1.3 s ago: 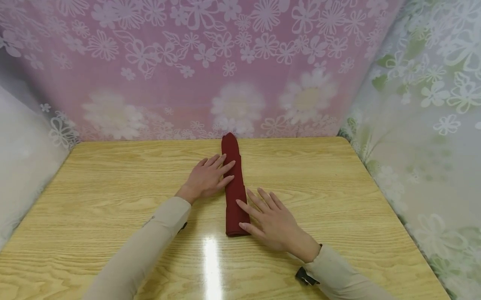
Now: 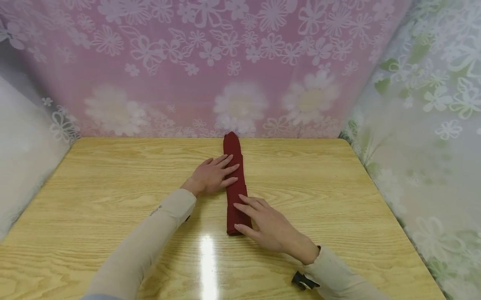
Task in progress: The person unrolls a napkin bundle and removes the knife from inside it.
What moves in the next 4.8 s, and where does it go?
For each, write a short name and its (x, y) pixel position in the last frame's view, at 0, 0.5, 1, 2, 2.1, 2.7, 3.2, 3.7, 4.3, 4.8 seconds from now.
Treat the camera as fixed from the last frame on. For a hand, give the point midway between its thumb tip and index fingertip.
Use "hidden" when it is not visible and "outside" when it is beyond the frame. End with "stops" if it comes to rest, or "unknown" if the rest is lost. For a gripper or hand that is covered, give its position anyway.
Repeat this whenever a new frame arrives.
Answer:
right hand: (240, 214) (238, 221) (238, 224) (237, 223) (237, 223) (238, 222) (239, 224) (243, 219) (257, 215) (268, 215)

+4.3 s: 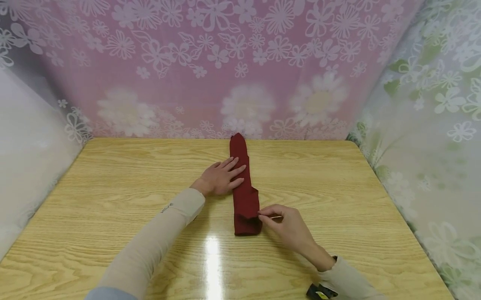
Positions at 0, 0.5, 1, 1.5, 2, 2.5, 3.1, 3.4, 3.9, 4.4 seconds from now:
dark red cloth napkin: (243, 189) (244, 191) (246, 195) (246, 196) stops
right hand: (263, 216) (274, 217) (284, 221) (287, 225) (293, 224) (303, 214) (298, 206) (294, 211) (292, 212) (289, 214)

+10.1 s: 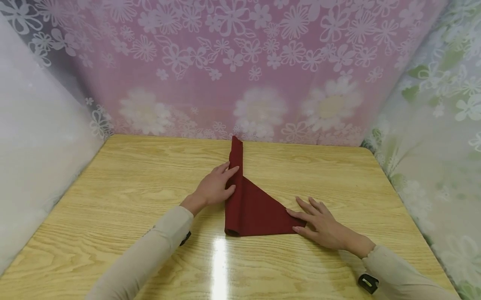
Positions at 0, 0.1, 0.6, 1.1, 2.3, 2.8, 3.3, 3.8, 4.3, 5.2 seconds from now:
dark red cloth napkin: (247, 201) (247, 201) (247, 201) (246, 201) (246, 201) (245, 200) (242, 199) (238, 198) (235, 198) (234, 197)
left hand: (242, 176) (243, 177) (252, 185) (247, 188) (246, 189) (242, 188) (236, 187) (230, 187) (225, 184) (226, 184)

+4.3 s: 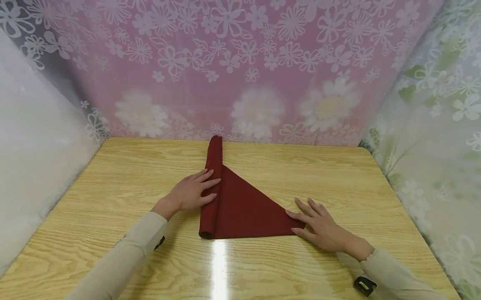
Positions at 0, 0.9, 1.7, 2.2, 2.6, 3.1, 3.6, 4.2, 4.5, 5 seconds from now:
left hand: (223, 186) (224, 186) (229, 190) (226, 192) (224, 194) (218, 191) (212, 188) (208, 190) (207, 191) (215, 189)

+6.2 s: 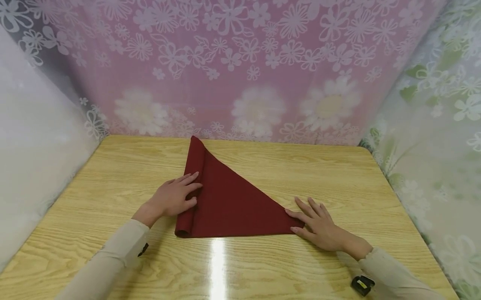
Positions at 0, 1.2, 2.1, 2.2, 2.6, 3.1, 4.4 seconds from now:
left hand: (205, 190) (189, 190) (202, 195) (199, 195) (198, 196) (198, 194) (183, 191)

